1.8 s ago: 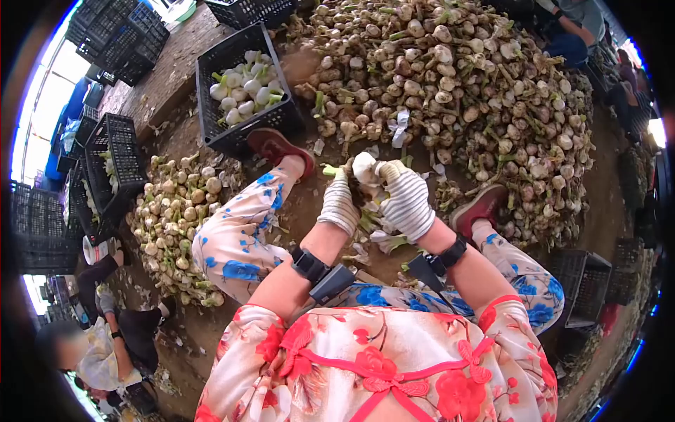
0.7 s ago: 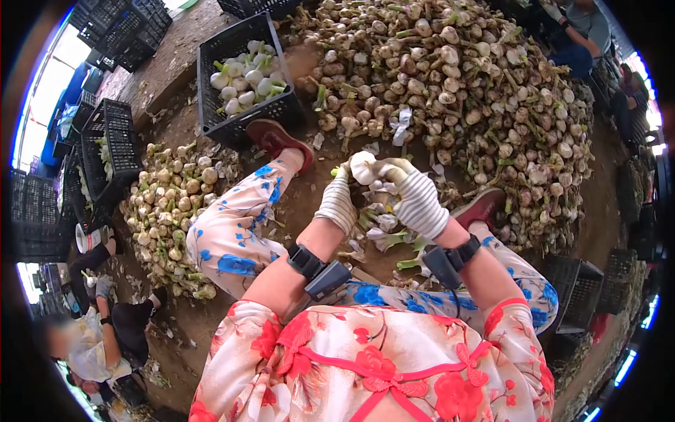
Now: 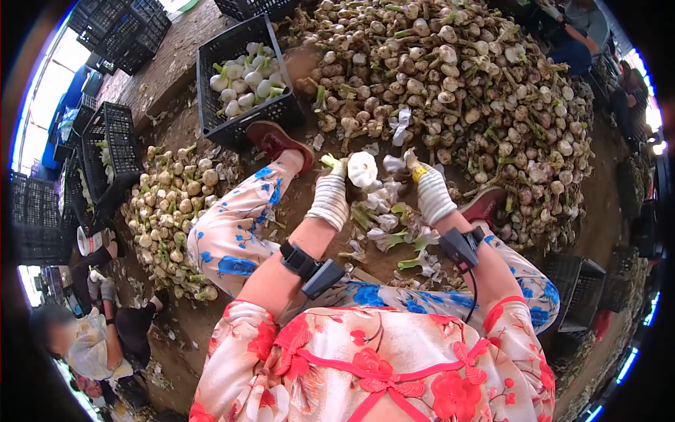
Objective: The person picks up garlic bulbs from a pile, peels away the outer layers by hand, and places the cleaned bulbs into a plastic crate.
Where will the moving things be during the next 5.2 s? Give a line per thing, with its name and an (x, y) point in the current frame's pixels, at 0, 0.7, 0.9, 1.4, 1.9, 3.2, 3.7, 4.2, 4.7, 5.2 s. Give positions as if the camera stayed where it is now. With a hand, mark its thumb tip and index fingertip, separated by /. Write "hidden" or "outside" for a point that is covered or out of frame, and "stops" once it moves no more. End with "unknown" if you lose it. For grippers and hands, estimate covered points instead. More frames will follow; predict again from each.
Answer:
garlic bulb with green stem: (362, 169) (367, 167) (366, 164) (291, 101) hidden hidden hidden hidden hidden hidden
garlic bulb with green stem: hidden hidden hidden hidden (445, 155) (394, 168) (394, 165) (390, 175) (381, 185) (369, 190)
left hand: (344, 154)/(355, 158) (351, 156)/(352, 154) (349, 157)/(351, 156) (272, 113)/(288, 116) (356, 146)/(354, 139) (369, 144)/(401, 154) (392, 157)/(393, 152) (375, 150)/(394, 153) (375, 166)/(384, 163) (367, 183)/(380, 170)
right hand: (404, 158)/(399, 161) (378, 179)/(388, 167) (386, 164)/(386, 164) (413, 191)/(413, 194) (447, 162)/(453, 158) (415, 154)/(404, 149) (416, 156)/(407, 155) (414, 163)/(404, 157) (413, 167)/(402, 167) (410, 168)/(399, 168)

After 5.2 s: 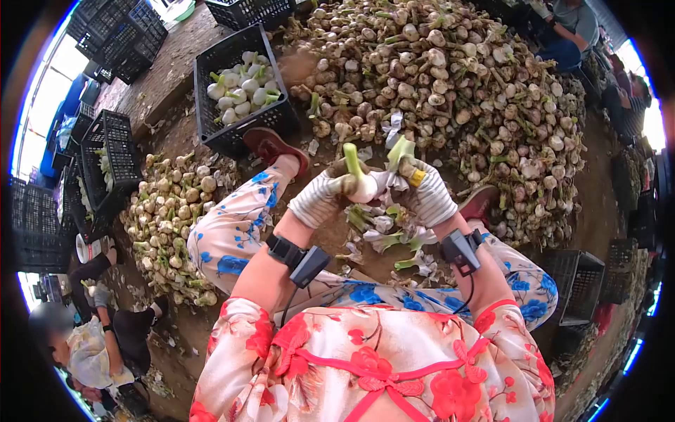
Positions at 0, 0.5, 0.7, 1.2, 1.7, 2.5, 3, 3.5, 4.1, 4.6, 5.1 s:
garlic bulb with green stem: (362, 187) (349, 156) (324, 146) (359, 152) (363, 157) (359, 160) (349, 152) hidden hidden hidden hidden
garlic bulb with green stem: hidden hidden hidden hidden hidden hidden hidden hidden hidden (425, 126) (372, 145)
left hand: (358, 178)/(371, 168) (319, 143)/(343, 138) (309, 134)/(330, 133) (343, 144)/(348, 141) (354, 149)/(353, 147) (350, 150)/(352, 150) (333, 143)/(345, 146) (319, 154)/(322, 152) (346, 159)/(347, 155) (365, 164)/(361, 160) (383, 153)/(370, 128)
right hand: (400, 166)/(390, 166) (382, 192)/(383, 192) (443, 170)/(434, 172) (370, 155)/(381, 156) (372, 161)/(380, 159) (375, 163)/(375, 159) (389, 165)/(393, 163) (383, 165)/(375, 169) (416, 158)/(419, 168) (418, 134)/(424, 127) (381, 127)/(374, 130)

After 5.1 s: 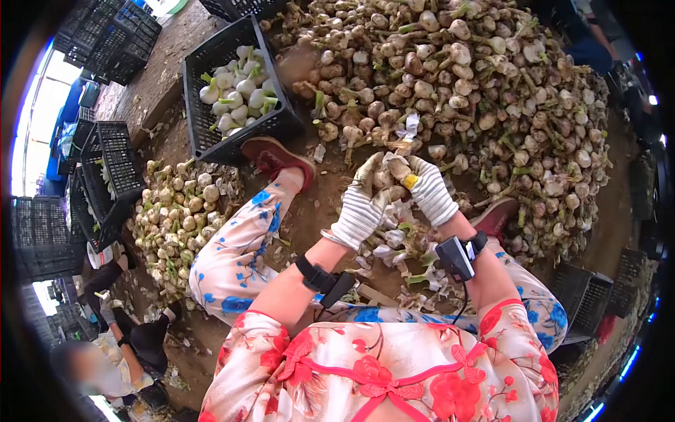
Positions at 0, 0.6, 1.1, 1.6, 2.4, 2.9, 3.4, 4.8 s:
garlic bulb with green stem: (384, 179) (393, 218) (385, 218) (383, 215) (356, 202) (380, 217) (371, 220) (353, 207)
left hand: (396, 189)/(382, 156) (375, 208)/(399, 192) (368, 193)/(389, 205) (372, 197)/(391, 203) (340, 181)/(371, 194) (369, 190)/(390, 214) (361, 196)/(387, 209) (345, 175)/(355, 180)
right hand: (395, 161)/(387, 161) (411, 197)/(402, 188) (405, 211)/(399, 205) (405, 205)/(398, 200) (426, 184)/(424, 181) (397, 206)/(391, 198) (445, 189)/(404, 197) (429, 181)/(413, 187)

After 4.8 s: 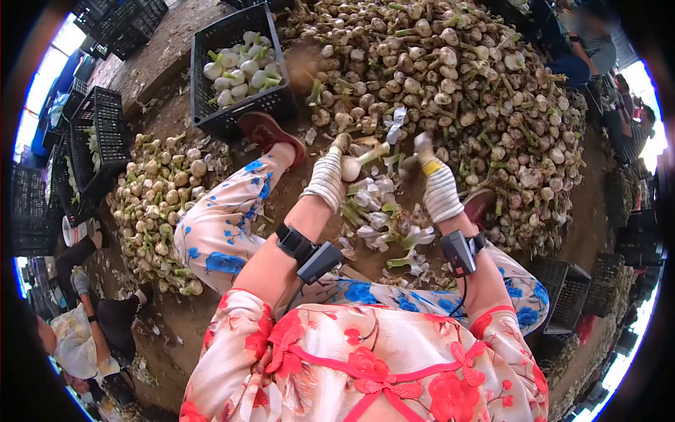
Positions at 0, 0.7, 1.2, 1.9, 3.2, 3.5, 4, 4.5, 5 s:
garlic bulb with green stem: (349, 168) (376, 175) (370, 177) (378, 159) (380, 157) (380, 159) (386, 168) (384, 172) (383, 159)
left hand: (344, 137)/(353, 143) (363, 142)/(382, 157) (362, 140)/(381, 170) (378, 155)/(388, 158) (388, 165)/(384, 149) (388, 172)/(383, 145) (389, 172)/(391, 155) (387, 181)/(391, 160) (379, 157)/(380, 146)
right hand: (419, 144)/(404, 154) (389, 157)/(382, 160) (390, 165)/(384, 169) (396, 156)/(395, 146) (401, 158)/(399, 156) (405, 154)/(404, 155) (404, 163)/(401, 158) (402, 164)/(399, 164) (405, 158)/(401, 155)

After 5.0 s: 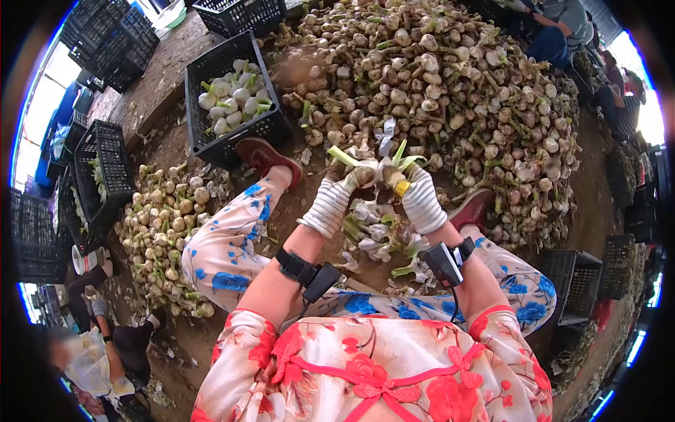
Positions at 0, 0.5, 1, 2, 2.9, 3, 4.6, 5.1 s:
garlic bulb with green stem: (368, 172) (357, 175) (361, 179) (351, 175) (361, 182) (359, 182) outside hidden
left hand: (364, 170)/(365, 160) (339, 157)/(350, 157) (352, 156)/(364, 157) (338, 153)/(347, 154) (346, 154)/(357, 156) (346, 153)/(357, 155) (349, 218)/(346, 205) (370, 195)/(369, 169)
right hand: (389, 168)/(386, 166) (393, 177)/(392, 180) (378, 170)/(372, 177) (388, 192)/(389, 188) (380, 174)/(379, 165) (377, 177)/(378, 167) (303, 20)/(306, 33) (410, 140)/(391, 149)

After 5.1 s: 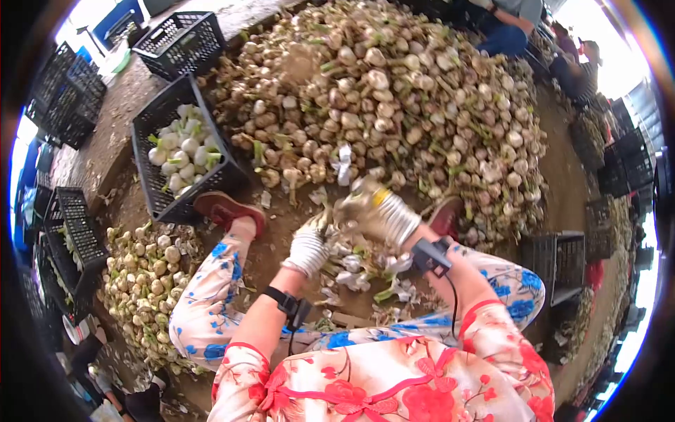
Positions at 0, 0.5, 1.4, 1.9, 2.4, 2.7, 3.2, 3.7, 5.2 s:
garlic bulb with thick stem: hidden hidden (341, 227) (329, 238) (325, 236) (344, 260) (313, 230) (322, 238) hidden
left hand: (337, 237)/(330, 211) (332, 249)/(330, 236) (345, 228)/(337, 203) (337, 238)/(328, 222) (334, 243)/(316, 209) (331, 274)/(342, 243) (298, 227)/(307, 220) (311, 224)/(313, 214) (241, 196)/(251, 199)
right hand: (368, 181)/(349, 193) (396, 182)/(397, 170) (353, 207)/(343, 210) (349, 227)/(345, 219) (351, 232)/(343, 229) (360, 222)/(354, 221) (361, 217)/(360, 214) (340, 233)/(342, 209) (378, 193)/(383, 186)

